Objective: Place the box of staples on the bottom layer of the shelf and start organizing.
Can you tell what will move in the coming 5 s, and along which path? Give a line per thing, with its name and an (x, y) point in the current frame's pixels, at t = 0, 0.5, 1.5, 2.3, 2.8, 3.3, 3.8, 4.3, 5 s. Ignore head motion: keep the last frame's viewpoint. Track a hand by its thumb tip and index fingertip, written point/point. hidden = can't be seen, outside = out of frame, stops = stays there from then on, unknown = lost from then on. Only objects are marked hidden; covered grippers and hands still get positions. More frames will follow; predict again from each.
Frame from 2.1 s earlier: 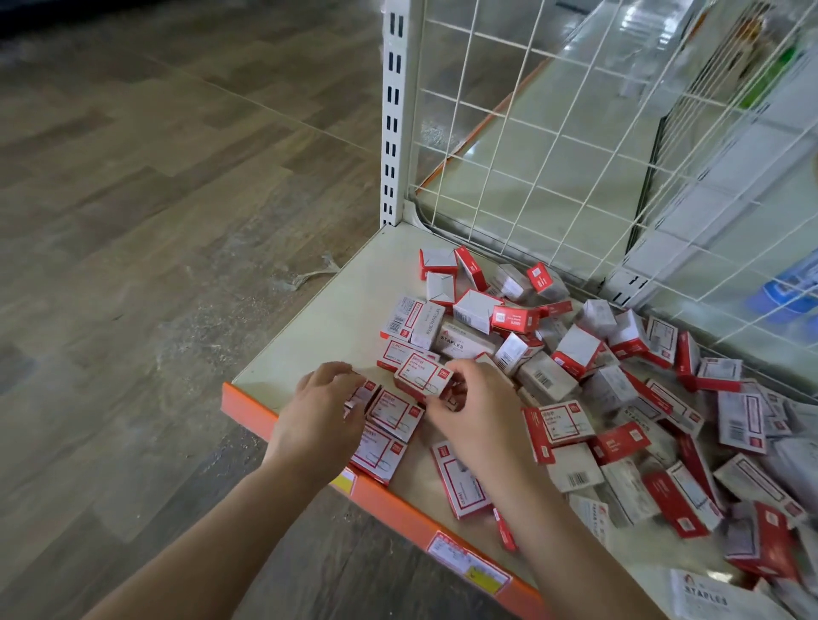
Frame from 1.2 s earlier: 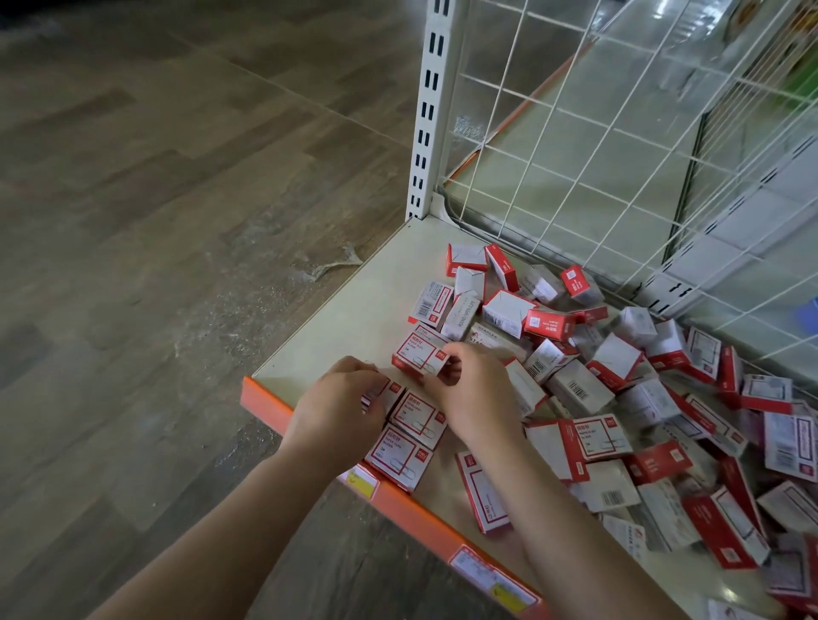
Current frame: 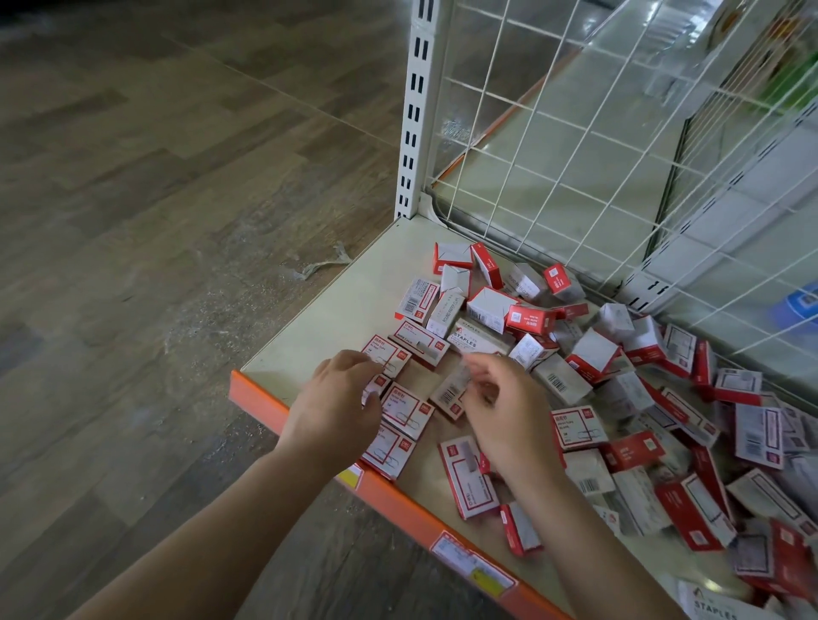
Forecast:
small red and white staple box: (533, 440) (528, 439) (521, 439) (481, 440) (502, 437) (493, 435) (488, 425) (448, 396) (463, 394)
left hand: (377, 381)/(387, 348) (440, 416)/(452, 398) (446, 427)/(453, 411) (472, 413)/(471, 432) (477, 419)/(493, 416) (469, 433)/(487, 424) (459, 420)/(467, 399) (389, 399)/(398, 350) (390, 394)/(398, 353)
right hand: (467, 381)/(462, 346) (544, 432)/(548, 414) (523, 454)/(538, 432) (485, 465)/(497, 428) (508, 465)/(521, 436) (495, 470)/(526, 420) (490, 448)/(513, 412) (453, 414)/(470, 389) (454, 420)/(483, 402)

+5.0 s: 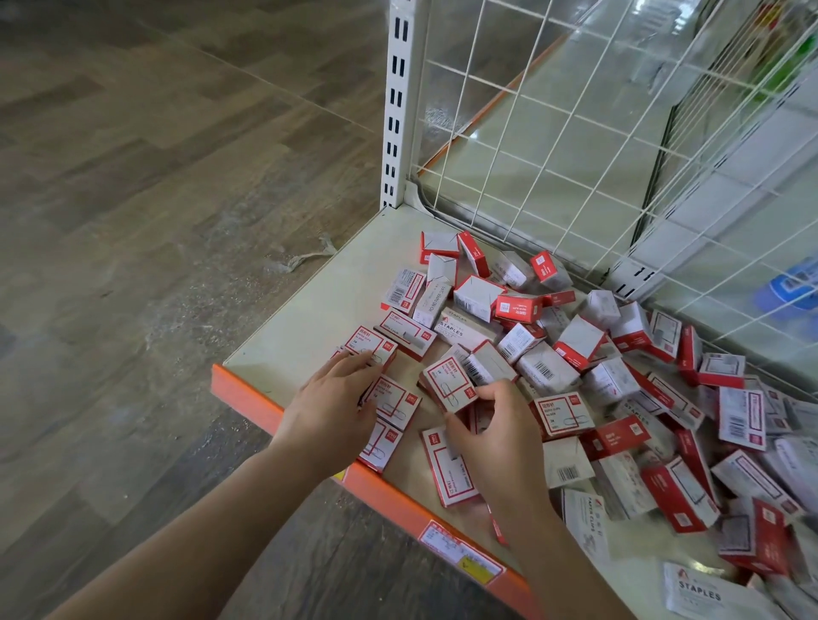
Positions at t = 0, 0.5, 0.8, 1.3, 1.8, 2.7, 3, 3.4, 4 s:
small red and white staple box: (450, 384) (467, 356) (442, 361) (411, 370) stops
flat red-bordered staple box: (449, 465) (449, 465) (449, 465) (449, 465) (449, 465) (473, 460) (483, 457) (473, 471) (526, 466)
left hand: (377, 385)/(385, 343) (374, 385)/(385, 344) (376, 384)/(386, 343) (377, 382)/(391, 337) (392, 392)/(404, 346) (406, 432)/(418, 400) (447, 432)/(439, 419) (455, 446)/(451, 446) (479, 460)/(472, 450)
right hand: (441, 409)/(470, 391) (462, 380)/(487, 363) (439, 384)/(464, 366) (420, 381)/(422, 361) (456, 396)/(453, 367) (471, 481)/(495, 448) (488, 474)/(506, 450) (505, 470)/(508, 433) (546, 443)/(554, 439)

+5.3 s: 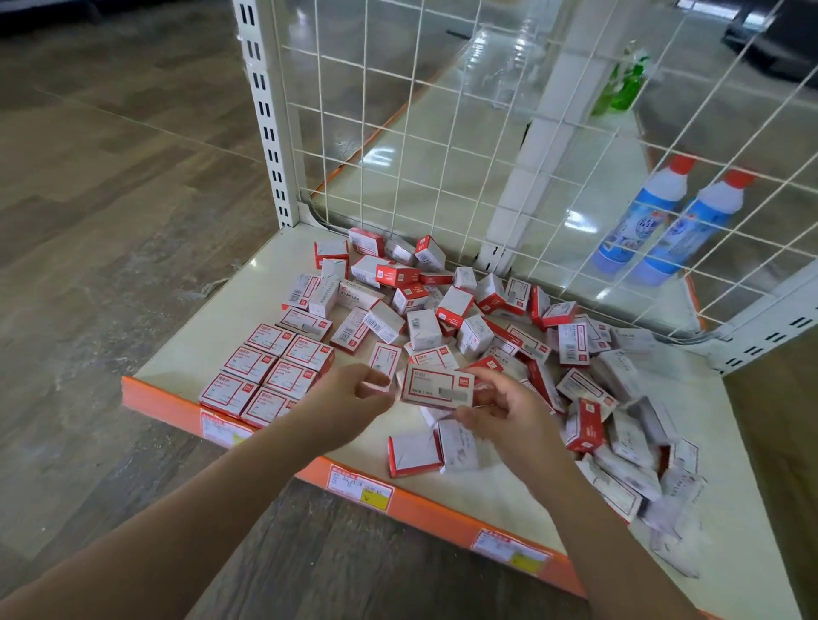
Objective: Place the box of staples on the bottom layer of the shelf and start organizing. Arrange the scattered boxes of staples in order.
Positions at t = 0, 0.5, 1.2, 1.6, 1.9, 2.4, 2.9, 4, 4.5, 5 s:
flat red-bordered staple box: (437, 386) (544, 504) (504, 509) (505, 510) (509, 501) stops
white STAPLES box: (555, 474) (555, 474) (555, 474) (555, 474) (557, 476) (557, 473) (569, 477) (637, 561) (637, 540) (625, 555)
left hand: (394, 386)/(393, 379) (485, 449)/(489, 434) (471, 472)/(488, 451) (474, 493)/(503, 477) (481, 497)/(502, 476) (501, 471)/(506, 454) (538, 465)/(543, 465) (573, 501)/(576, 493) (565, 500)/(568, 498) (586, 531)/(588, 515)
right hand: (455, 408)/(454, 371) (550, 515)/(551, 471) (507, 516)/(511, 480) (505, 517)/(506, 488) (573, 491)/(572, 468) (572, 486)/(578, 449) (572, 501)/(596, 462) (665, 582)/(657, 540) (662, 552)/(657, 512) (654, 568)/(639, 526)

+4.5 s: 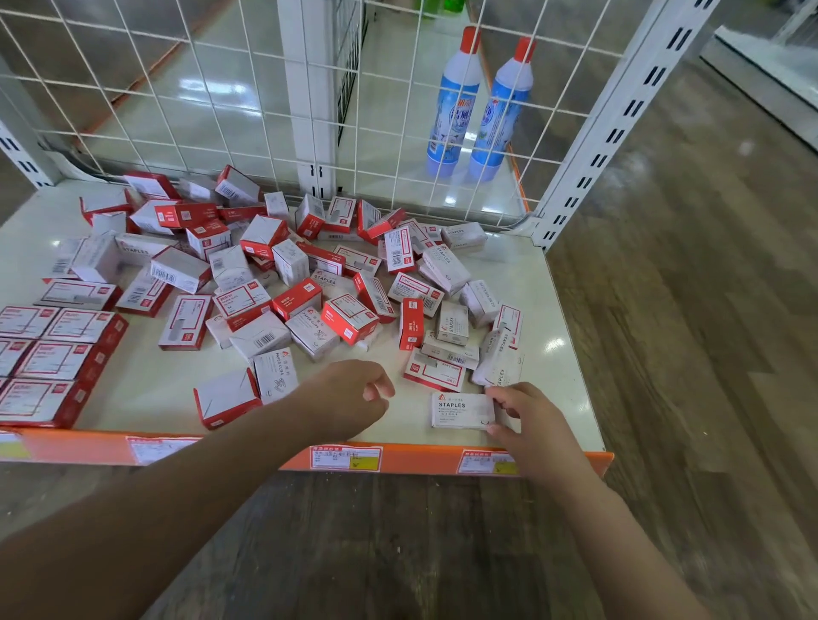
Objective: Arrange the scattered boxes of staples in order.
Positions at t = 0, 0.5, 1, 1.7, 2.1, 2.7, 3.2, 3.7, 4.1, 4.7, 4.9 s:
white STAPLES box: (463, 410) (452, 426) (455, 428) stops
white STAPLES box: (492, 357) (492, 357) (492, 357) (493, 352) (499, 350) (472, 389) (475, 390) (520, 416) (527, 426) stops
left hand: (388, 395)/(397, 393) (409, 416)/(418, 402) (432, 442)/(444, 403) (411, 411)/(417, 383) (428, 395)/(434, 363) (443, 390)/(439, 393) (441, 391)/(438, 393) (457, 433)/(473, 397) (467, 440)/(479, 403) (469, 444)/(476, 399) (473, 450)/(478, 403)
right hand: (483, 413)/(481, 381) (477, 428)/(467, 398) (484, 427)/(472, 400) (476, 362)/(489, 369) (515, 370)/(514, 376) (495, 372)/(488, 354) (478, 405)/(493, 370) (527, 429)/(528, 399) (538, 436)/(533, 402) (536, 427)/(523, 399) (540, 428)/(526, 400)

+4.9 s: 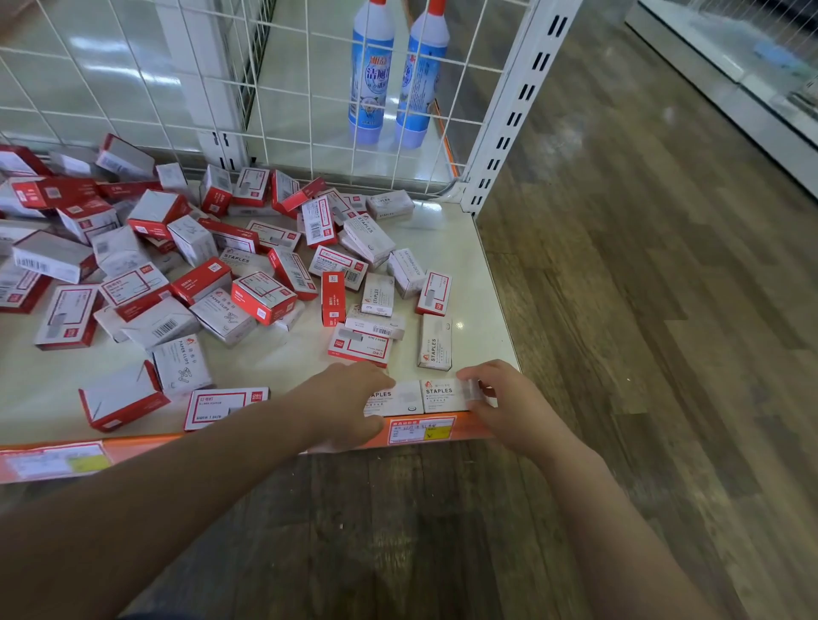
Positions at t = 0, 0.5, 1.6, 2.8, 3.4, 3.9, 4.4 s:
white STAPLES box: (435, 341) (435, 341) (415, 319) (315, 391) (317, 354) (316, 347) (322, 349)
left hand: (398, 419)/(405, 373) (363, 396)/(370, 357) (322, 344)/(324, 338) (292, 360)/(296, 363) (289, 348)/(301, 343) (287, 351)/(295, 337) (288, 351)/(297, 332)
right hand: (467, 391)/(454, 365) (446, 356)/(462, 342) (406, 347)/(421, 336) (316, 353)/(312, 345) (345, 325)/(342, 300) (334, 342)/(341, 309) (342, 359)/(350, 321)

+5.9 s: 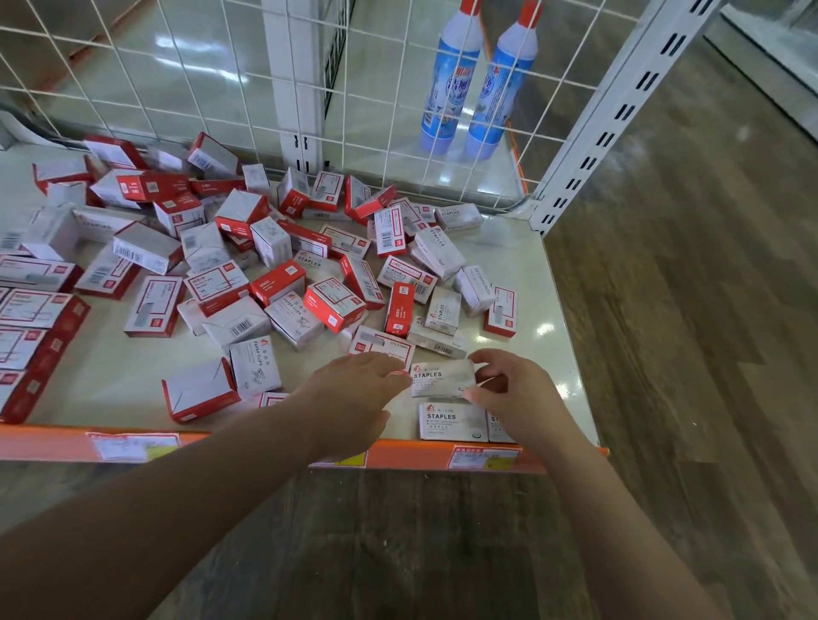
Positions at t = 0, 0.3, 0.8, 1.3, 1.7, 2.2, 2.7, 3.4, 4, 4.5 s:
flat red-bordered staple box: (382, 346) (382, 346) (382, 346) (382, 346) (380, 351) (371, 355) (368, 357) (347, 397) (346, 346) (345, 355)
left hand: (400, 403)/(426, 361) (409, 422)/(442, 373) (409, 429)/(448, 378) (382, 402)/(407, 367) (318, 407)/(339, 375) (311, 414)/(334, 383) (308, 379)/(321, 364) (320, 374)/(328, 371) (317, 364)/(326, 363) (316, 371)/(320, 373)
right hand: (465, 383)/(464, 348) (473, 390)/(467, 360) (480, 382)/(472, 361) (449, 370)/(450, 343) (388, 365)/(397, 344) (374, 370)/(395, 340) (362, 377)/(387, 335) (341, 359)/(332, 332) (365, 347)/(369, 309) (366, 371)/(369, 332)

